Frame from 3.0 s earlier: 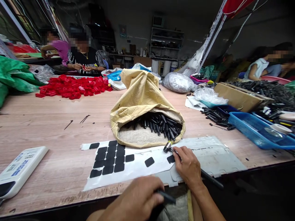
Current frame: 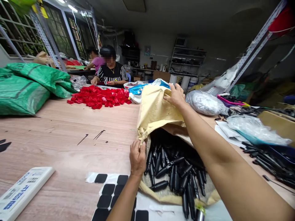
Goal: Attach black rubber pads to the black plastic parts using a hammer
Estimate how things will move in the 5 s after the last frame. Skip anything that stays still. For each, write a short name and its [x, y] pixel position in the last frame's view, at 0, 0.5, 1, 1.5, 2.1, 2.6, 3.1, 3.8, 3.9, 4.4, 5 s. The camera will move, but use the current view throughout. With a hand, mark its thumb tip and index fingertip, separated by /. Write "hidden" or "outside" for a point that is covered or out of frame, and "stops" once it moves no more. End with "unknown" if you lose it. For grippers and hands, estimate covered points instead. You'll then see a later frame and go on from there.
yellow woven sack of black parts: [168, 138] [179, 118] [175, 122] [173, 136] [175, 138] [177, 137] [180, 137] [174, 138] [177, 139] stops
black tapered plastic part: hidden hidden hidden [140, 191] [140, 191] [140, 191] [140, 191] [140, 191] [137, 194] [129, 203] outside
left hand: [143, 142]/[146, 141] [152, 151]/[150, 139] [149, 148]/[149, 140] [143, 143]/[145, 142] [143, 142]/[145, 142] [143, 142]/[145, 141] [144, 142]/[145, 141] [138, 150]/[138, 147] [137, 162]/[133, 157] [131, 206]/[131, 188] outside

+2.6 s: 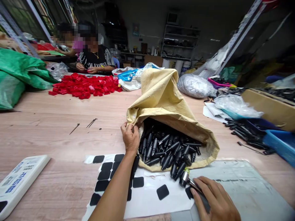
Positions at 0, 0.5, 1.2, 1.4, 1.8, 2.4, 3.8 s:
small mallet with yellow tip and black handle: [204, 196] [204, 196] [204, 196] [204, 196] [209, 196] outside [218, 220]
black tapered plastic part: [136, 165] [136, 165] [136, 165] [133, 167] [126, 174] [158, 190] [162, 196]
left hand: [135, 125]/[137, 125] [136, 125]/[138, 125] [131, 132]/[130, 131] [130, 143]/[126, 140] [127, 176]/[127, 164] [158, 194]/[160, 190] [162, 203]/[164, 197]
right hand: [194, 192]/[194, 180] [195, 193]/[195, 179] [196, 190]/[196, 181] [197, 189]/[196, 182] [200, 190]/[199, 187] [207, 216]/[206, 207] [215, 216]/[209, 201]

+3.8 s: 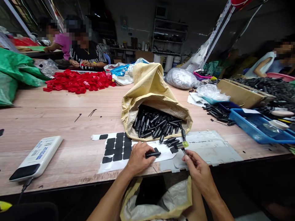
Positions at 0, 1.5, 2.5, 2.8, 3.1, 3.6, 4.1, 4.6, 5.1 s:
small mallet with yellow tip and black handle: [189, 161] [183, 163] [189, 165] stops
black tapered plastic part: [153, 154] [152, 151] [154, 156] [157, 159] [158, 161] hidden hidden hidden hidden
black tapered plastic part: [146, 135] [146, 135] [146, 135] [146, 135] [146, 135] [146, 135] [153, 135] [156, 145] [149, 149]
left hand: [153, 157]/[154, 153] [153, 149]/[154, 153] [155, 154]/[156, 155] [156, 157]/[158, 158] [156, 159]/[158, 161] [150, 147]/[151, 144] [155, 136]/[153, 134] [157, 149]/[155, 144] [153, 145]/[150, 138]
right hand: [185, 156]/[183, 152] [179, 158]/[174, 150] [163, 160]/[163, 150] [160, 161]/[163, 162] [160, 162]/[162, 166] [169, 185]/[166, 179] [182, 161]/[180, 158] stops

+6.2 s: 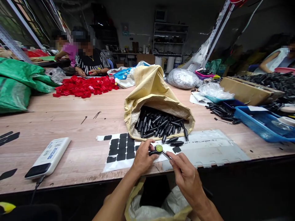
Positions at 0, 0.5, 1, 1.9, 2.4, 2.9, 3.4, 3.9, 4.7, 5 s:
small mallet with yellow tip and black handle: [176, 165] [180, 163] [190, 162] [190, 164] [190, 164] [190, 164] [190, 164] [190, 163] [188, 167] [191, 163]
black tapered plastic part: [154, 152] [155, 152] [155, 151] [158, 156] [159, 155] [165, 173] hidden hidden hidden hidden
black tapered plastic part: hidden hidden hidden hidden hidden hidden hidden [150, 135] [158, 145] [157, 151]
left hand: [155, 155]/[156, 143] [155, 155]/[155, 144] [155, 152]/[157, 150] [157, 155]/[161, 157] [158, 155]/[161, 156] [164, 173]/[168, 175] [163, 191]/[167, 190] [148, 136]/[148, 135] [156, 147]/[156, 145] [156, 153]/[158, 149]
right hand: [173, 162]/[167, 152] [177, 162]/[171, 152] [183, 159]/[177, 153] [160, 158]/[163, 159] [165, 160]/[165, 154] [175, 159]/[173, 155] [174, 158]/[172, 154] [175, 159]/[172, 155] [179, 163]/[176, 160] [183, 158]/[180, 152]

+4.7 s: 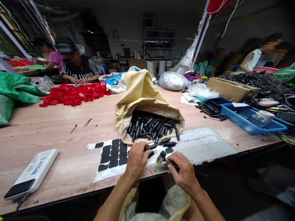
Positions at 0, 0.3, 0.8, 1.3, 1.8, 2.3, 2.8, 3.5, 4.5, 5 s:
small mallet with yellow tip and black handle: [178, 167] [181, 163] [169, 163] [171, 162] [180, 161] stops
black tapered plastic part: [150, 147] [150, 154] [149, 155] [149, 155] [148, 150] [153, 155] [153, 155] [150, 154] hidden hidden
left hand: [148, 150]/[149, 148] [149, 156]/[150, 152] [149, 157]/[150, 154] [149, 158]/[150, 154] [146, 151]/[149, 152] [150, 154]/[153, 154] [151, 155]/[153, 155] [147, 158]/[150, 154] [139, 143]/[138, 141] [137, 135]/[135, 135]
right hand: [171, 163]/[168, 161] [174, 158]/[171, 153] [162, 160]/[157, 149] [166, 157]/[160, 149] [171, 158]/[163, 151] [155, 157]/[155, 153] [156, 157]/[156, 158] [165, 157]/[166, 154] stops

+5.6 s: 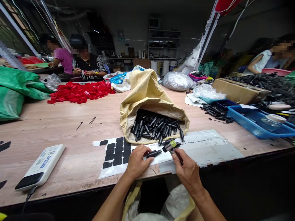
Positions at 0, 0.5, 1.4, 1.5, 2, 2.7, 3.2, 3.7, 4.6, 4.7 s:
small mallet with yellow tip and black handle: [181, 160] [171, 164] [187, 161] [185, 159] [185, 160] [185, 160] [185, 160] [186, 159] [181, 160] [179, 162]
black tapered plastic part: [154, 153] [150, 154] [150, 147] [150, 148] [155, 158] [158, 173] hidden hidden hidden hidden
black tapered plastic part: hidden hidden hidden hidden hidden hidden [146, 137] [147, 137] [153, 155] [154, 155]
left hand: [151, 157]/[152, 153] [151, 158]/[151, 155] [148, 148]/[149, 152] [146, 146]/[147, 156] [151, 152]/[148, 163] [151, 164]/[152, 160] [150, 147]/[149, 142] [151, 137]/[148, 141] [153, 157]/[153, 154] [153, 157]/[154, 155]
right hand: [174, 155]/[173, 152] [164, 160]/[158, 153] [177, 157]/[172, 153] [176, 157]/[170, 153] [158, 160]/[156, 152] [160, 177]/[160, 177] [169, 176]/[166, 177] [181, 159]/[178, 156] [180, 159]/[177, 157] [178, 161]/[175, 156]

